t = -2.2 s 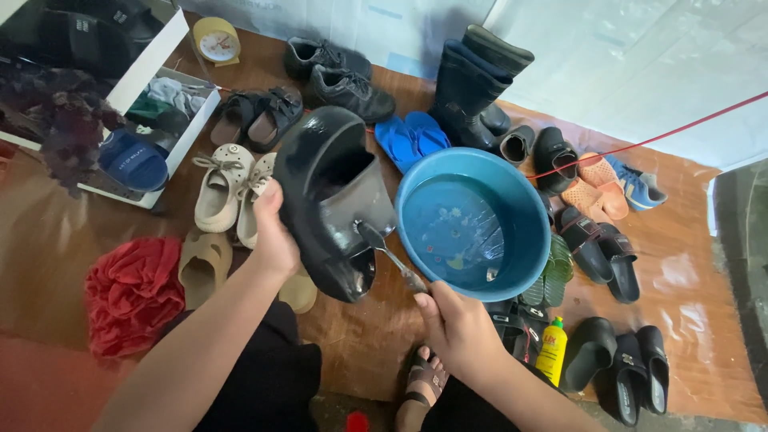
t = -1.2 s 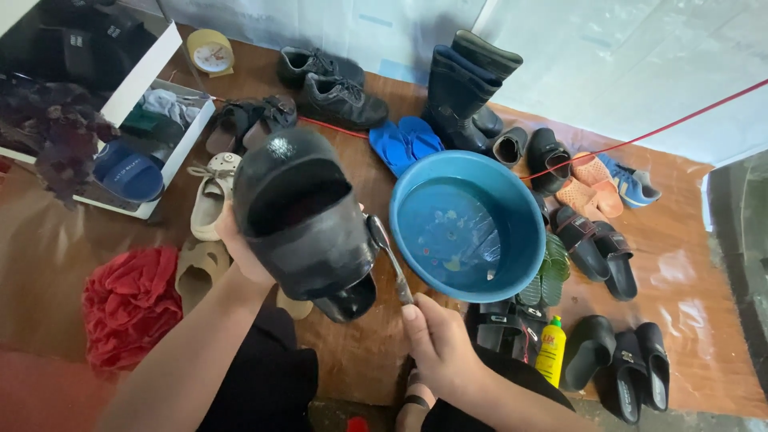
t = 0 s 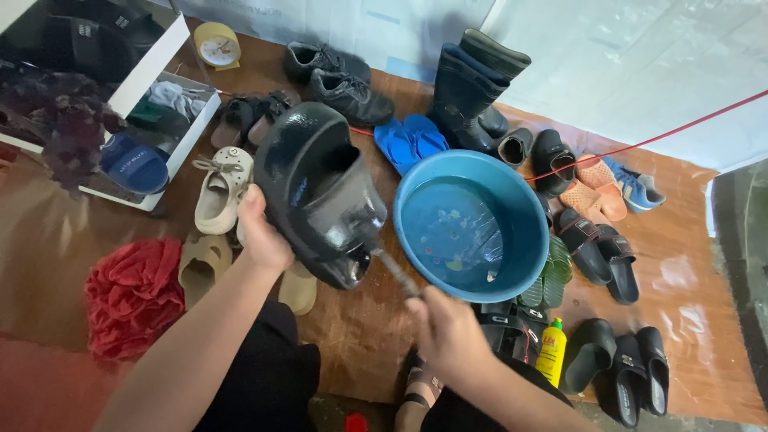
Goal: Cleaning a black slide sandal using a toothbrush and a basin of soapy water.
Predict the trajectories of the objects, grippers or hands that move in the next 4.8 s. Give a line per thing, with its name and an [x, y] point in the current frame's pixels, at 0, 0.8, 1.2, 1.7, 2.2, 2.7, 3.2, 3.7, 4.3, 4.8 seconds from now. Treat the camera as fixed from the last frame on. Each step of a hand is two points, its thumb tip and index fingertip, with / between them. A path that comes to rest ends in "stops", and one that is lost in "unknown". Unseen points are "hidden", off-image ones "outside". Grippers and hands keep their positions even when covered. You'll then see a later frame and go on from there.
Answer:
black slide sandal: [318, 196] [324, 194] [327, 205] [312, 214] [310, 228] [291, 243] [317, 249] [319, 238] [329, 217] [323, 206]
gray toothbrush: [392, 266] [409, 256] [351, 280] [396, 244] [387, 241] [370, 288] [390, 261] [388, 287] [396, 265] [390, 263]
left hand: [253, 190]/[286, 168] [258, 193]/[285, 174] [260, 192]/[295, 179] [252, 187]/[283, 186] [255, 189]/[286, 191] [253, 245]/[279, 248] [260, 191]/[291, 198] [267, 185]/[297, 196] [264, 188]/[299, 185] [255, 187]/[291, 178]
right hand: [411, 307]/[420, 319] [418, 292]/[423, 306] [386, 308]/[401, 318] [415, 283]/[423, 293] [407, 284]/[407, 292] [398, 307]/[408, 310] [420, 286]/[432, 295] [422, 300]/[441, 305] [426, 289]/[446, 299] [420, 294]/[436, 305]

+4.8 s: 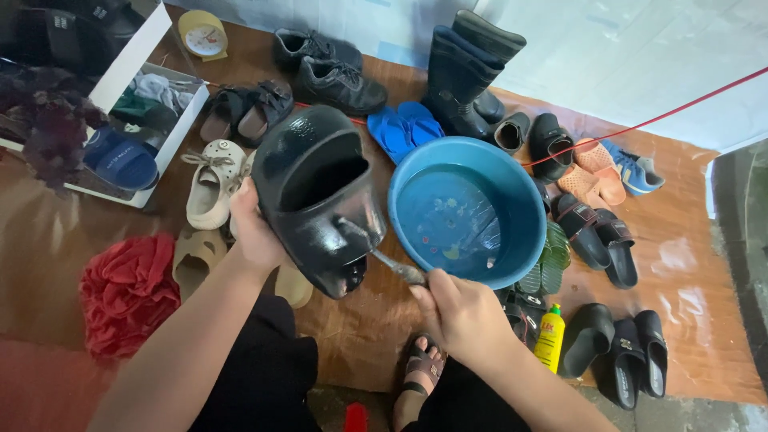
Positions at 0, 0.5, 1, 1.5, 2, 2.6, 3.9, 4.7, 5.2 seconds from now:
black slide sandal: [318, 200] [333, 201] [339, 200] [353, 212] [351, 223] [334, 204] [316, 195] [333, 184] [340, 190]
gray toothbrush: [386, 258] [407, 234] [382, 245] [373, 250] [393, 228] [364, 275] [448, 217] [448, 264] [476, 242]
left hand: [246, 182]/[284, 172] [271, 181]/[304, 169] [272, 169]/[305, 161] [323, 178]/[328, 197] [348, 179]/[348, 197] [318, 160]/[318, 179] [272, 153]/[308, 151] [315, 180]/[320, 171] [338, 181]/[317, 167]
right hand: [418, 289]/[435, 301] [427, 273]/[437, 284] [403, 277]/[420, 293] [398, 276]/[421, 292] [417, 255]/[431, 272] [397, 281]/[419, 290] [460, 237]/[471, 252] [466, 275]/[464, 277] [489, 242]/[499, 262]

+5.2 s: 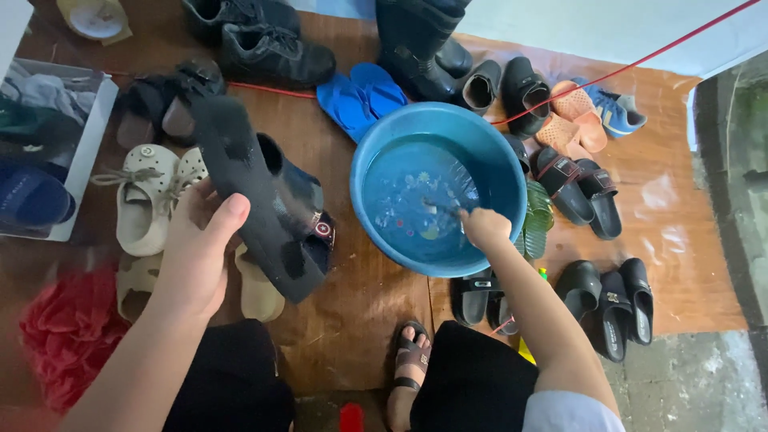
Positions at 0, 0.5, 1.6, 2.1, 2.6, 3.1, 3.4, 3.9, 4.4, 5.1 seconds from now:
black slide sandal: [262, 198] [272, 213] [291, 231] [288, 233] [287, 230] [268, 237] [245, 226] [259, 225] [229, 216] [231, 216]
gray toothbrush: [448, 210] [470, 217] [337, 239] [340, 291] [354, 269] [342, 294] [343, 320] [324, 294] [333, 312] [330, 311]
left hand: [250, 193]/[231, 170] [251, 195]/[242, 179] [273, 180]/[274, 187] [263, 181]/[266, 187] [249, 183]/[261, 183] [221, 158]/[266, 162] [178, 140]/[235, 151] [199, 146]/[235, 157] [136, 123]/[213, 141] [133, 124]/[220, 140]
right hand: [461, 209]/[474, 227] [479, 220]/[489, 236] [372, 253]/[394, 261] [374, 291]/[400, 289] [387, 287]/[413, 282] [379, 295]/[405, 290] [376, 309]/[405, 302] [361, 292]/[393, 290] [366, 305]/[394, 295] [366, 316]/[396, 306]

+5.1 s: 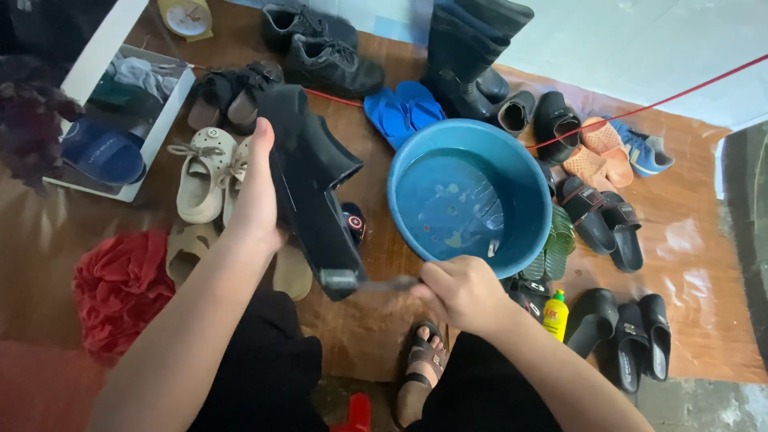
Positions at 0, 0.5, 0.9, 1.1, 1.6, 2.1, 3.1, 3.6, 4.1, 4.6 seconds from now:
black slide sandal: [308, 188] [307, 192] [301, 198] [305, 201] [314, 206] [307, 198] [309, 198] [325, 195] [360, 217] [381, 204]
gray toothbrush: [377, 286] [367, 294] [398, 278] [397, 296] [377, 291] [373, 325] [402, 284] [426, 204] [425, 215] [449, 203]
left hand: [263, 98]/[304, 127] [257, 96]/[304, 129] [235, 94]/[292, 119] [252, 96]/[306, 120] [274, 111]/[309, 135] [256, 103]/[302, 133] [248, 108]/[293, 128] [256, 114]/[308, 137] [290, 135]/[328, 167] [323, 141]/[355, 161]
right hand: [410, 292]/[434, 291] [399, 297]/[426, 294] [423, 277]/[449, 274] [428, 294]/[451, 291] [411, 294]/[433, 297] [404, 318]/[429, 305] [425, 280]/[444, 274] [408, 235]/[413, 257] [403, 239]/[424, 252] [413, 240]/[443, 243]

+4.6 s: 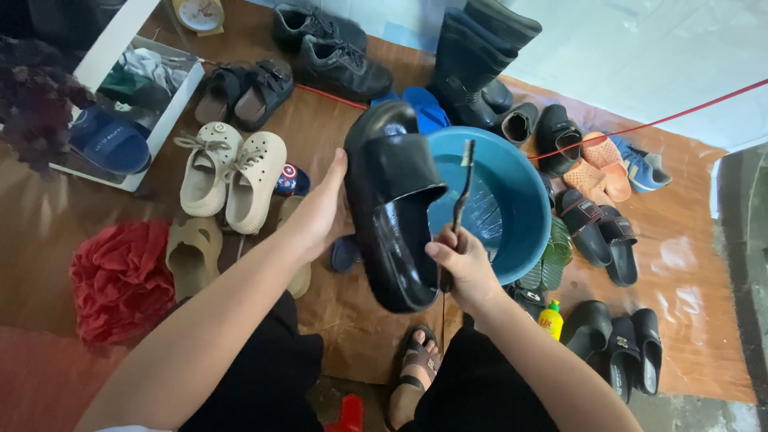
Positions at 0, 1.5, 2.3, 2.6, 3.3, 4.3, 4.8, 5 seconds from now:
black slide sandal: [392, 206] [343, 175] [341, 182] [349, 189] [341, 187] [369, 207] [357, 190] [351, 189]
gray toothbrush: [458, 209] [451, 253] [468, 199] [439, 178] [379, 283] [419, 217] [424, 218] [400, 244]
left hand: [341, 142]/[368, 163] [346, 184]/[313, 163] [326, 173]/[324, 163] [323, 174]/[329, 180] [319, 166]/[324, 178] [357, 183]/[360, 193] [337, 169]/[345, 173] [336, 168]/[339, 180]
right hand: [422, 243]/[450, 248] [467, 266]/[466, 268] [476, 219]/[467, 244] [448, 210]/[434, 232] [415, 293]/[426, 287] [442, 245]/[449, 248] [447, 247]/[457, 245] [429, 263]/[442, 260]

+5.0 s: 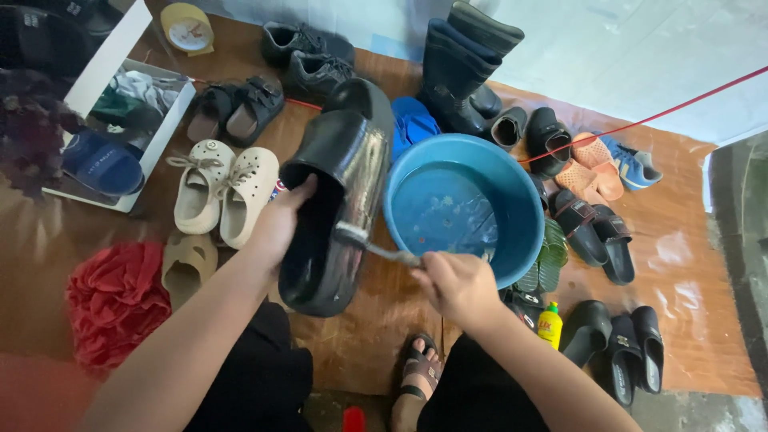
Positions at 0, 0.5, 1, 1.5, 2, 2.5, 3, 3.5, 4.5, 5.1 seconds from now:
black slide sandal: [335, 199] [329, 196] [320, 198] [315, 198] [314, 191] [312, 187] [314, 182] [318, 187] [338, 197] [359, 225]
gray toothbrush: [384, 252] [364, 298] [385, 259] [381, 281] [351, 331] [353, 287] [372, 273] [393, 243] [369, 323] [474, 211]
left hand: [318, 179]/[323, 190] [304, 176]/[309, 185] [304, 176]/[304, 193] [292, 184]/[299, 198] [287, 191]/[312, 191] [280, 189]/[305, 183] [278, 184]/[305, 182] [292, 169]/[302, 180] [316, 181]/[339, 200] [334, 208]/[349, 192]
right hand: [413, 269]/[426, 266] [399, 306]/[406, 295] [410, 279]/[422, 281] [408, 295]/[415, 294] [385, 327]/[396, 313] [392, 299]/[397, 292] [405, 294]/[411, 289] [416, 267]/[424, 286] [397, 321]/[411, 311] [476, 246]/[476, 247]

